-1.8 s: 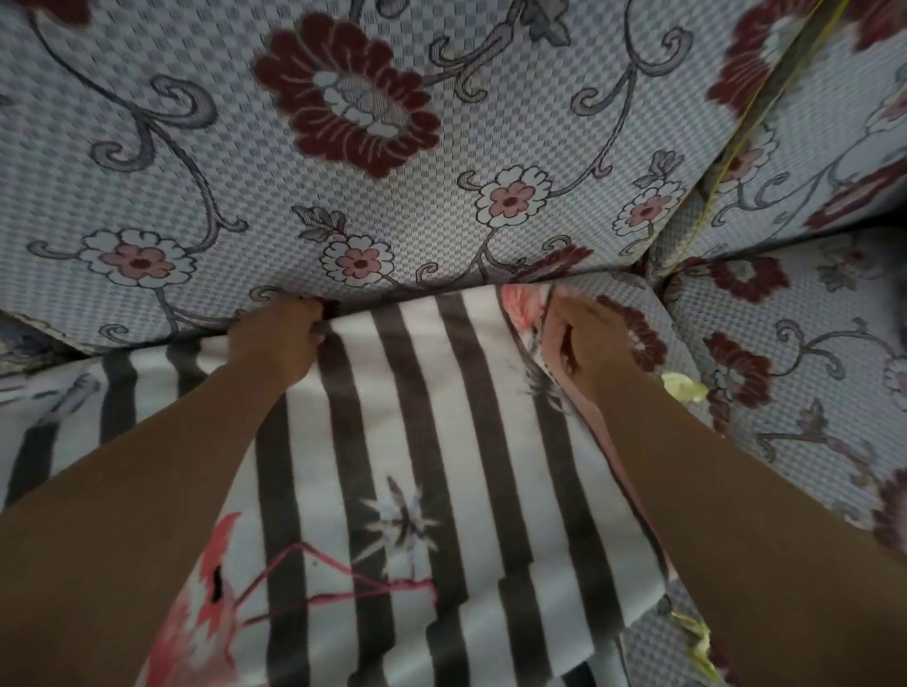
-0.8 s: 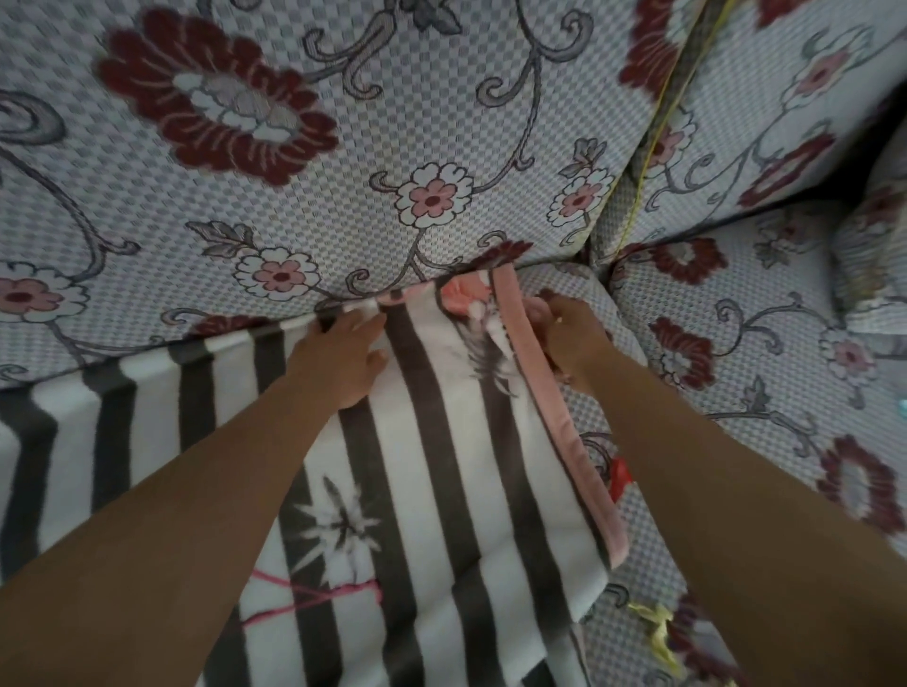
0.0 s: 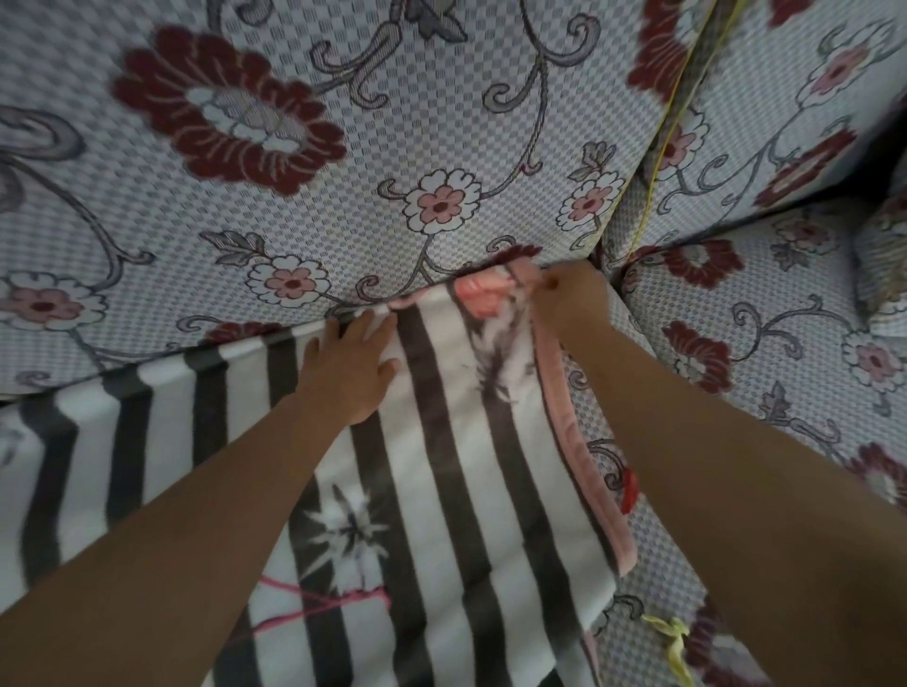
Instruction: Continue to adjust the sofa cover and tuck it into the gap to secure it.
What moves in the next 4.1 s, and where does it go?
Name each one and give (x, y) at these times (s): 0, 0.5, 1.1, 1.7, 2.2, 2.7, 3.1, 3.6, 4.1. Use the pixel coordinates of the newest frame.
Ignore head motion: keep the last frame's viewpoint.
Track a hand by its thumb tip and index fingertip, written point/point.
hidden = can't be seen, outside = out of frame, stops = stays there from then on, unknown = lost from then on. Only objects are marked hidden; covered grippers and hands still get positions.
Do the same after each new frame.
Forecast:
striped flamingo sofa cover: (326, 503) (332, 504) (298, 512) (214, 545) (62, 608) (25, 621) (8, 626) (15, 625) (3, 658)
left hand: (395, 357)/(389, 310) (378, 355)/(367, 319) (311, 343)/(309, 333) (192, 382)/(185, 360) outside outside outside outside outside
right hand: (552, 292)/(549, 304) (466, 308)/(469, 291) (420, 317)/(414, 291) (219, 374)/(235, 347) (45, 442)/(78, 402) (38, 450)/(59, 404) (49, 453)/(65, 403) (32, 460)/(38, 424) (26, 496)/outside

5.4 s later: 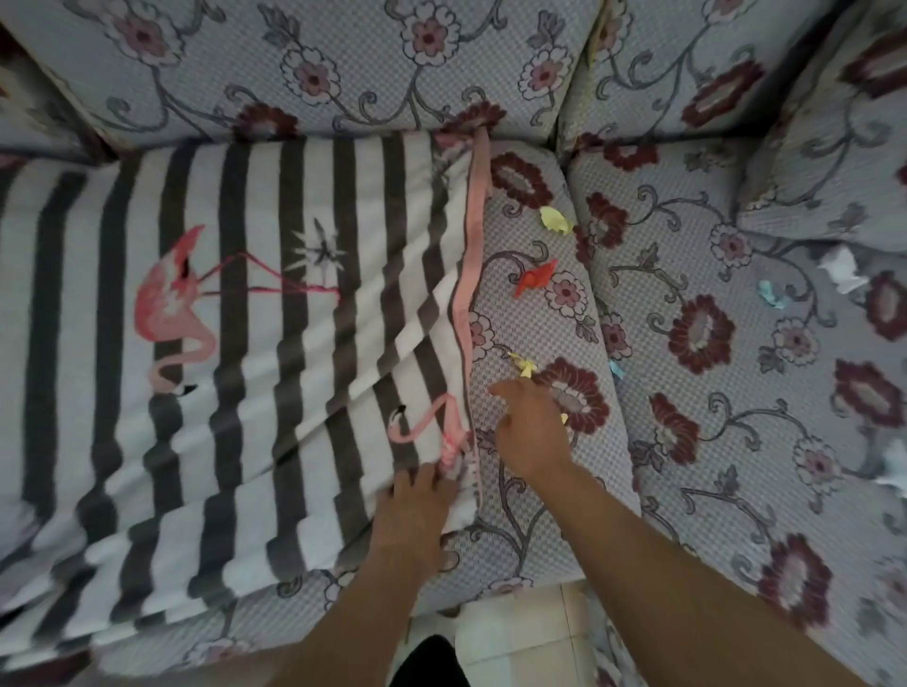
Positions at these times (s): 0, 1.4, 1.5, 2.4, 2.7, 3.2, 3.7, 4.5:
striped flamingo sofa cover: (213, 382) (227, 422) (227, 418) (245, 461) (260, 496) (241, 451) (224, 433) (158, 428)
twisted yellow paper strip: (524, 367) (524, 367) (490, 408) (545, 377) stops
left hand: (447, 547)/(447, 473) (412, 464)/(427, 462) (405, 464)/(420, 460) (493, 539)/(507, 512) (464, 579)/(466, 538) (392, 525)/(408, 487) (402, 527)/(420, 492) (344, 471)/(350, 432)
right hand: (510, 421)/(491, 385) (495, 492)/(476, 449) (491, 475)/(470, 425) (491, 628)/(485, 610) (582, 677)/(595, 649) (528, 508)/(531, 483) (578, 522)/(578, 513) (417, 420)/(405, 378)

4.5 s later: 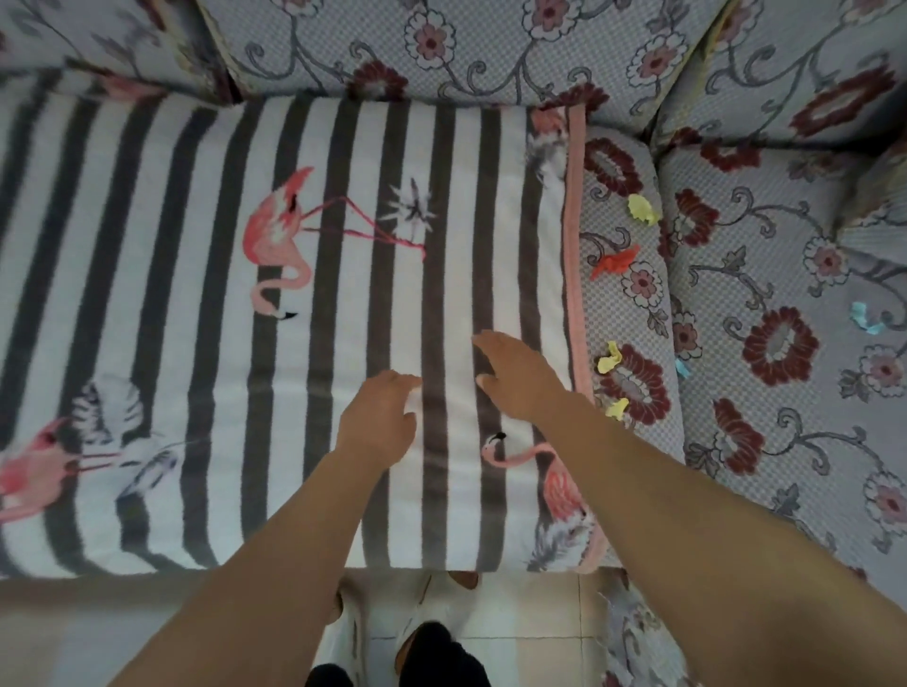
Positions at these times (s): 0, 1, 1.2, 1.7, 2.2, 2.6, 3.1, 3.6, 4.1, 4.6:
striped flamingo sofa cover: (255, 333) (69, 379) (79, 379) (152, 390) (219, 373) (231, 372) (301, 343) (394, 307) (385, 278) (403, 271)
left hand: (407, 405)/(416, 373) (175, 552)/(200, 525) (194, 551)/(203, 524) (224, 586)/(241, 584) (300, 609)/(318, 579) (311, 577)/(321, 577) (463, 446)/(483, 436) (529, 295)/(525, 247) (547, 280)/(536, 244) (591, 288)/(610, 249)
right hand: (481, 371)/(474, 331) (280, 512)/(279, 519) (297, 503)/(293, 507) (354, 563)/(342, 560) (354, 604)/(364, 576) (379, 588)/(382, 583) (526, 455)/(522, 419) (579, 314)/(568, 305) (595, 205)/(583, 192) (650, 214)/(634, 209)

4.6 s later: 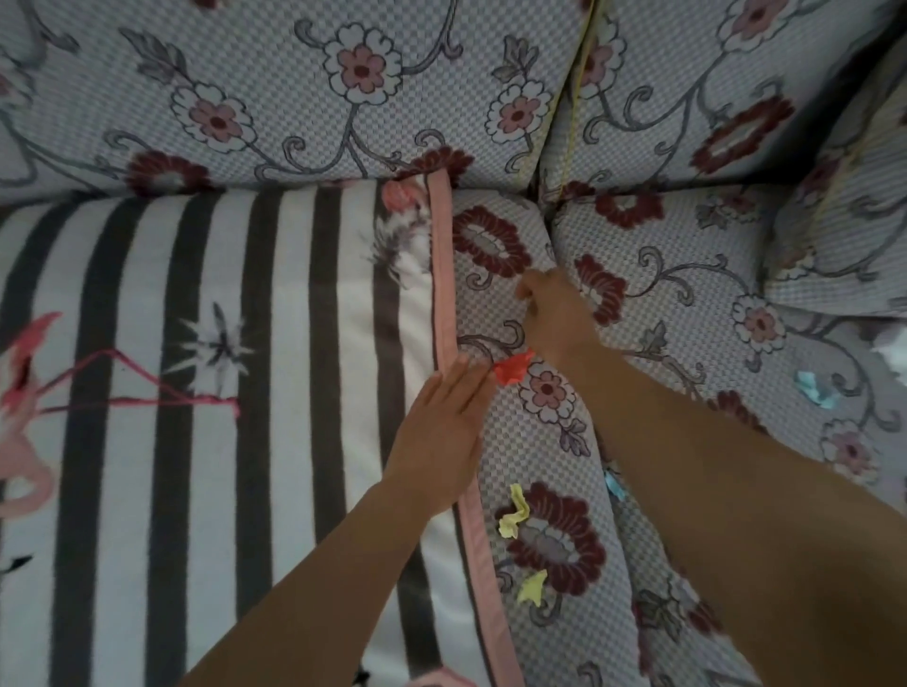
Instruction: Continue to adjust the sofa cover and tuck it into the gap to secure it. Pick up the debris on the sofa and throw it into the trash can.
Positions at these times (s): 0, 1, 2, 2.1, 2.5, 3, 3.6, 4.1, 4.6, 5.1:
striped flamingo sofa cover: (213, 439) (222, 416) (241, 413) stops
red paper scrap: (512, 368) (512, 368) (595, 495) (569, 564) hidden hidden hidden hidden hidden hidden
twisted yellow paper strip: (513, 511) (513, 511) (515, 501) (518, 505) (571, 507) (601, 471) (614, 471) hidden hidden hidden
small yellow paper scrap: (533, 586) (533, 586) (533, 586) (533, 586) (552, 583) (530, 584) hidden hidden hidden hidden
left hand: (477, 422)/(495, 365) (433, 319)/(441, 263) (511, 508)/(523, 498) (516, 512)/(526, 506) (576, 500)/(571, 513) (614, 483)/(611, 479) (624, 481)/(610, 466) (619, 488)/(606, 468) (899, 523)/(898, 525) outside/(883, 435)
right hand: (543, 304)/(524, 296) (475, 242)/(455, 204) (594, 515)/(591, 497) (562, 597)/(560, 554) (573, 591)/(572, 591) (556, 571)/(536, 522) (619, 569)/(599, 541) (730, 547)/(733, 556) outside outside

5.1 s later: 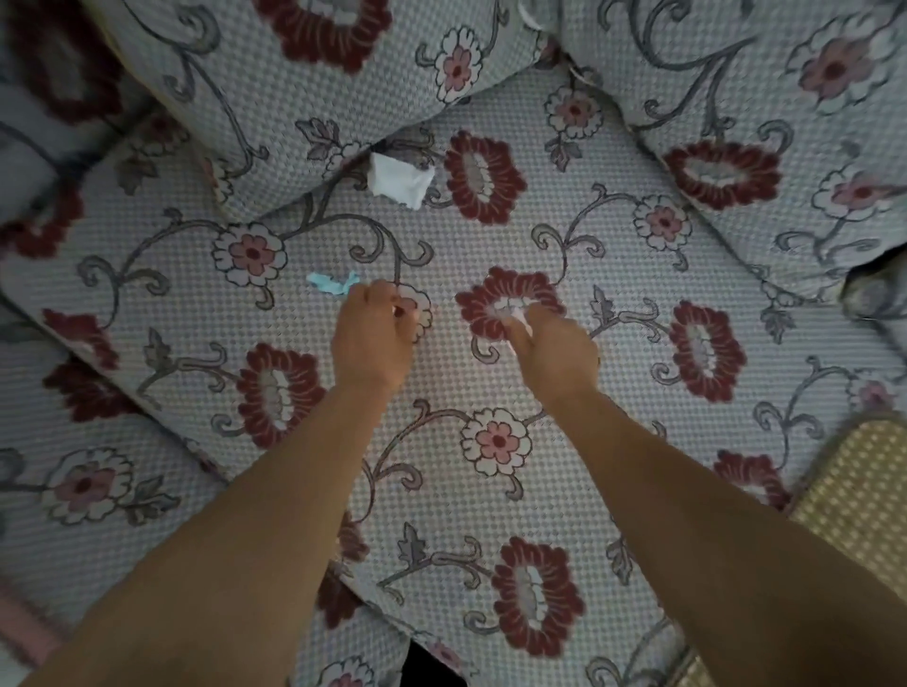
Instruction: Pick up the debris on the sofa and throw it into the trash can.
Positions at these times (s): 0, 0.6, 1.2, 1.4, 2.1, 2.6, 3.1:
twisted blue paper scrap: (333, 283) (344, 273) (224, 299) hidden hidden hidden hidden
crumpled white tissue: (400, 180) (388, 180) (294, 266) (148, 348) hidden outside outside
left hand: (409, 302)/(392, 289) (345, 272)/(329, 268) (223, 288)/(223, 282) (58, 385)/(83, 397) unknown
right hand: (511, 312)/(530, 322) (396, 197)/(403, 148) (277, 261)/(298, 259) (104, 350)/(153, 344) unknown

